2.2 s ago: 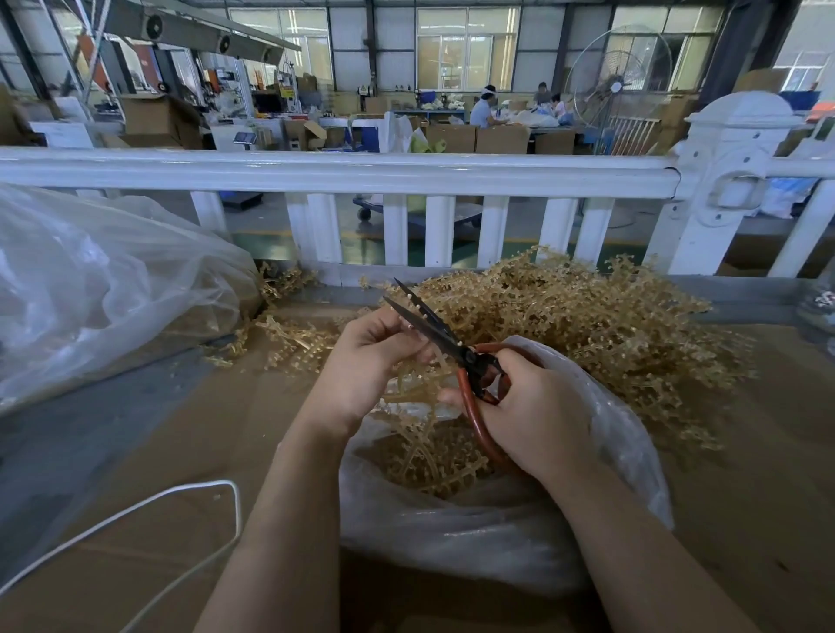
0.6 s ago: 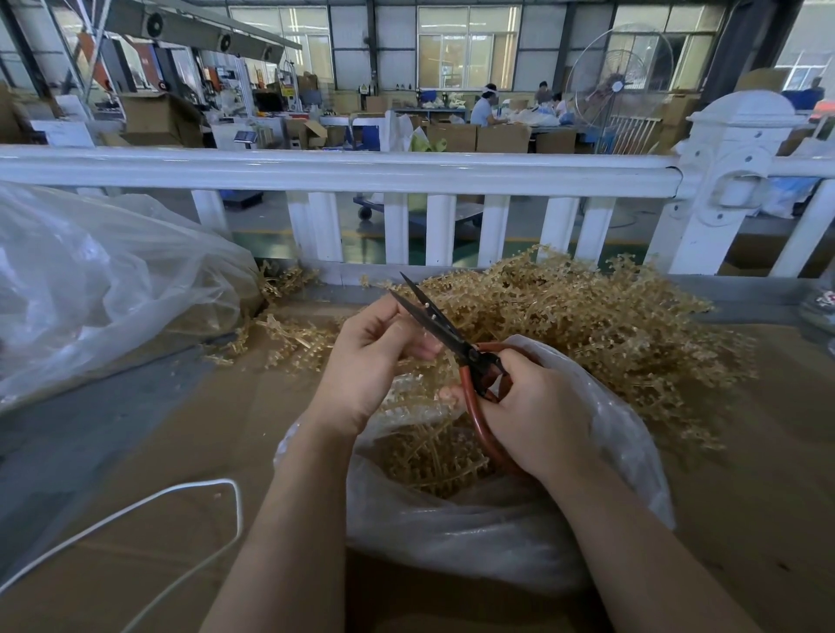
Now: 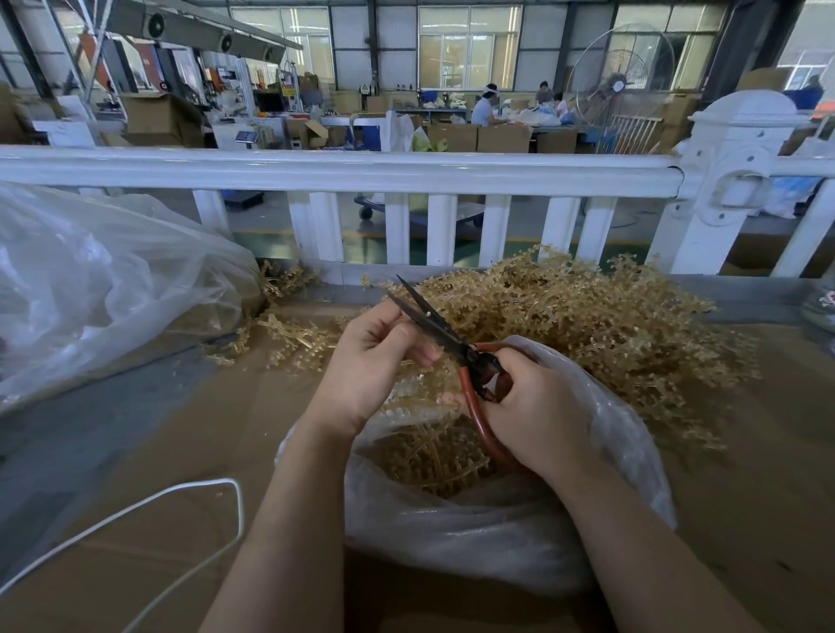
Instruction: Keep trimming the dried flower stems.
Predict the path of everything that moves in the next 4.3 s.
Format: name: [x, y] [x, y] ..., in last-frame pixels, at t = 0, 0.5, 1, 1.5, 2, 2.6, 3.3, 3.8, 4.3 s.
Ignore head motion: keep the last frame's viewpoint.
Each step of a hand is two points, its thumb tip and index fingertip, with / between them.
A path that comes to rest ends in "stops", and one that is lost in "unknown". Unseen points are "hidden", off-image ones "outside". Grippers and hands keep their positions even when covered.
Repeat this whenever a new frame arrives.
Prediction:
red-handled scissors: [471, 355] [470, 353] [470, 353] [471, 352] [497, 339] [552, 318] [552, 317] [550, 316] [543, 320]
golden dried flower sprig: [424, 369] [425, 369] [425, 371] [427, 371] [436, 376] [455, 351] [467, 348] [472, 359] [465, 356]
left hand: [410, 329]/[438, 330] [413, 326]/[438, 327] [411, 327]/[433, 328] [415, 322]/[435, 327] [427, 324]/[437, 341] [438, 307]/[414, 328] [487, 360]/[469, 375] [480, 385]/[490, 371] [459, 379]/[476, 371]
right hand: [456, 378]/[474, 378] [465, 375]/[476, 386] [464, 372]/[477, 386] [462, 368]/[475, 382] [469, 355]/[487, 380] [506, 334]/[509, 353] [509, 335]/[504, 355] [505, 332]/[514, 352] [502, 333]/[500, 355]

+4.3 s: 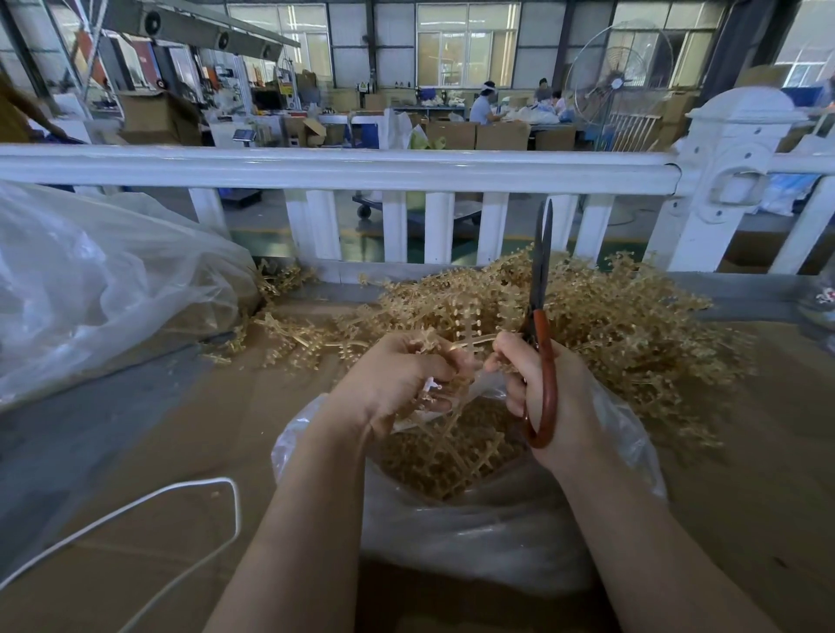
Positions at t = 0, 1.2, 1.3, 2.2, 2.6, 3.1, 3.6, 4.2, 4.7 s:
red-handled scissors: [538, 318] [521, 321] [514, 321] [463, 352] stops
golden dried flower sprig: [459, 355] [443, 350] [420, 336] [407, 334] [407, 334] [407, 335] [405, 340] stops
left hand: [453, 378]/[470, 370] [445, 339]/[445, 348] [430, 329]/[430, 338] [414, 329]/[417, 330] [415, 323]/[415, 324] [415, 322]/[416, 321] [417, 326]/[418, 326] [418, 322]/[415, 323] [412, 321]/[408, 321]
right hand: [496, 331]/[494, 354] [489, 330]/[481, 365] [482, 333]/[484, 366] [434, 378]/[479, 375] [437, 378]/[475, 375] [436, 381]/[477, 385] stops

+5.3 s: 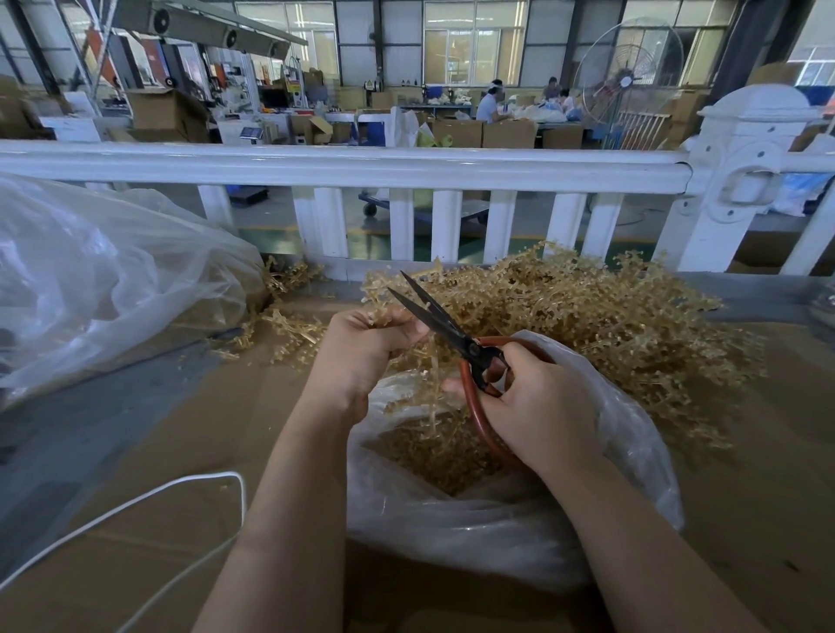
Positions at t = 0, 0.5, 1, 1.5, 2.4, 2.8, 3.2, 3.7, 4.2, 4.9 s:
golden dried flower sprig: [420, 339] [422, 341] [419, 337] [427, 354] [436, 353] [436, 353] [439, 353] [443, 348] stops
left hand: [429, 329]/[434, 324] [427, 327]/[433, 326] [411, 312]/[415, 310] [421, 319]/[422, 315] [431, 329]/[428, 326] [431, 330]/[427, 326] [434, 331]/[430, 327] [429, 321]/[434, 319] [427, 322]/[434, 313] [434, 334]/[441, 329]
right hand: [445, 377]/[490, 379] [449, 375]/[491, 385] [449, 379]/[486, 387] [451, 371]/[494, 382] [456, 369]/[504, 385] [462, 371]/[506, 390] [465, 367]/[501, 386] [461, 368]/[501, 386] [456, 369]/[495, 387] [469, 365]/[500, 381]

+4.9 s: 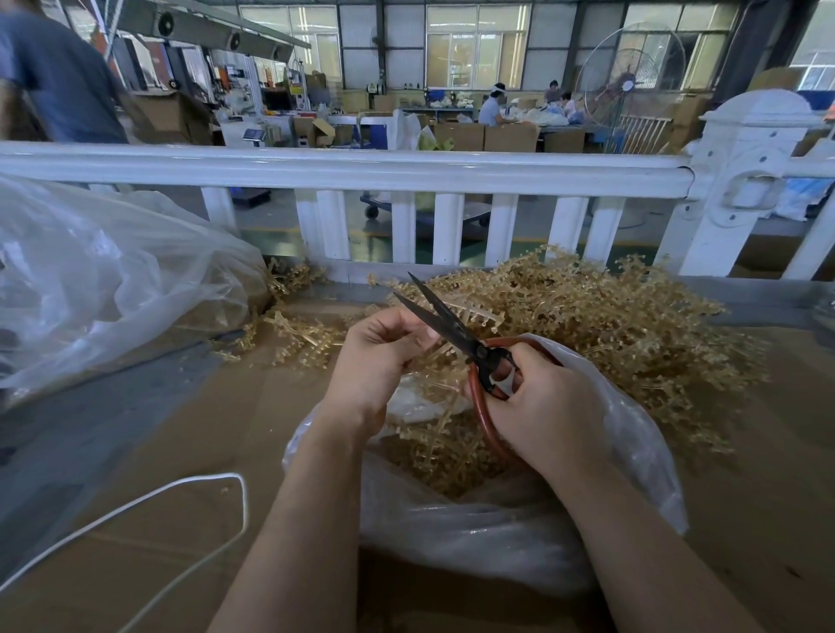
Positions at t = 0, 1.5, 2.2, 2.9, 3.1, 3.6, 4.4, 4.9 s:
red-handled scissors: [481, 352] [480, 353] [483, 352] [499, 337] [506, 333] [527, 324] [523, 329] [518, 327]
golden dried flower sprig: [446, 355] [443, 357] [446, 356] [448, 343] [456, 347] [479, 342] [465, 355] [466, 352]
left hand: [435, 338]/[443, 333] [421, 320]/[432, 324] [427, 322]/[444, 319] [424, 310]/[431, 315] [439, 316]/[450, 316] [500, 357]/[477, 373] [466, 336]/[469, 347] [466, 342]/[467, 350]
right hand: [470, 369]/[501, 385] [463, 379]/[498, 389] [468, 373]/[498, 387] [474, 355]/[485, 384] [478, 349]/[482, 373] [497, 346]/[493, 353] [494, 346]/[489, 372] [492, 342]/[491, 367]

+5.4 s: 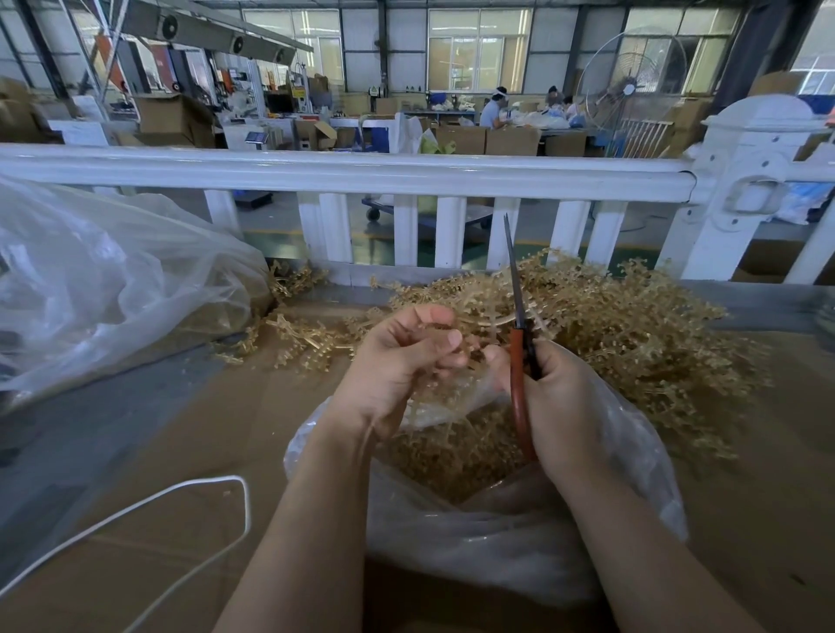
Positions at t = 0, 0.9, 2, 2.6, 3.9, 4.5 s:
red-handled scissors: [522, 330] [470, 364] [506, 351] [501, 339] [482, 354] [480, 356]
golden dried flower sprig: [465, 347] [399, 326] [442, 337] [457, 335] [434, 320] [433, 322]
left hand: [463, 343]/[455, 321] [375, 313]/[385, 309] [429, 333]/[422, 309] [451, 336]/[450, 301] [436, 322]/[428, 282] [434, 322]/[426, 285]
right hand: [489, 346]/[497, 375] [446, 394]/[461, 391] [472, 377]/[496, 377] [475, 363]/[501, 382] [456, 383]/[498, 398] [454, 388]/[498, 405]

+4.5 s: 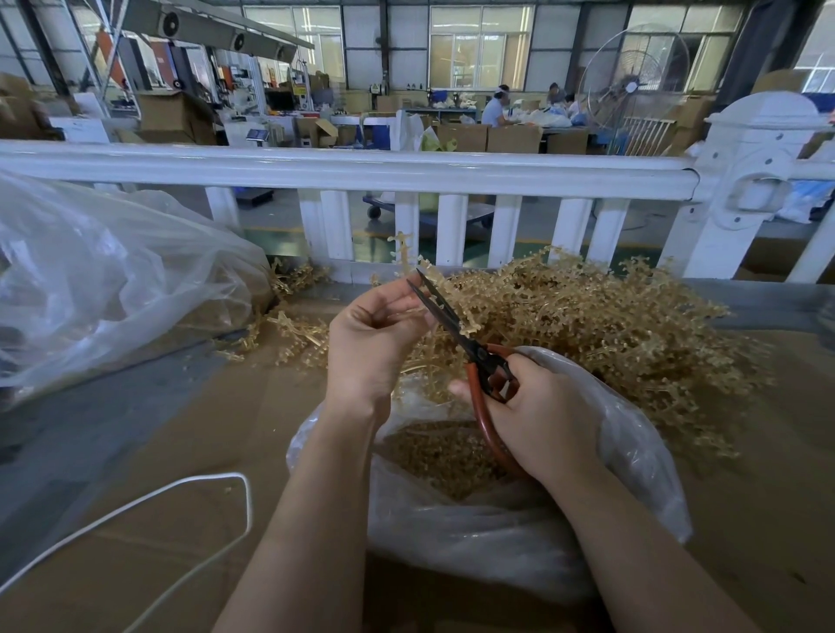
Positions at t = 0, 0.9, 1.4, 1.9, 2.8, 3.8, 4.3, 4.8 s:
red-handled scissors: [480, 354] [460, 388] [496, 347] [509, 329] [499, 337] [542, 317] [501, 334] [486, 348]
golden dried flower sprig: [433, 320] [415, 324] [422, 331] [441, 343] [439, 345] [473, 325] [440, 321] [437, 325]
left hand: [434, 319]/[426, 283] [387, 311]/[382, 292] [411, 306]/[391, 294] [446, 318]/[428, 300] [434, 322]/[426, 296] [500, 356]/[495, 346] [439, 316]/[439, 297] [434, 313]/[443, 309]
right hand: [454, 385]/[498, 403] [438, 420]/[453, 392] [463, 363]/[481, 393] [476, 352]/[472, 363] [463, 379]/[465, 382] [501, 339]/[500, 341] [470, 358]/[495, 372] [459, 379]/[484, 366]

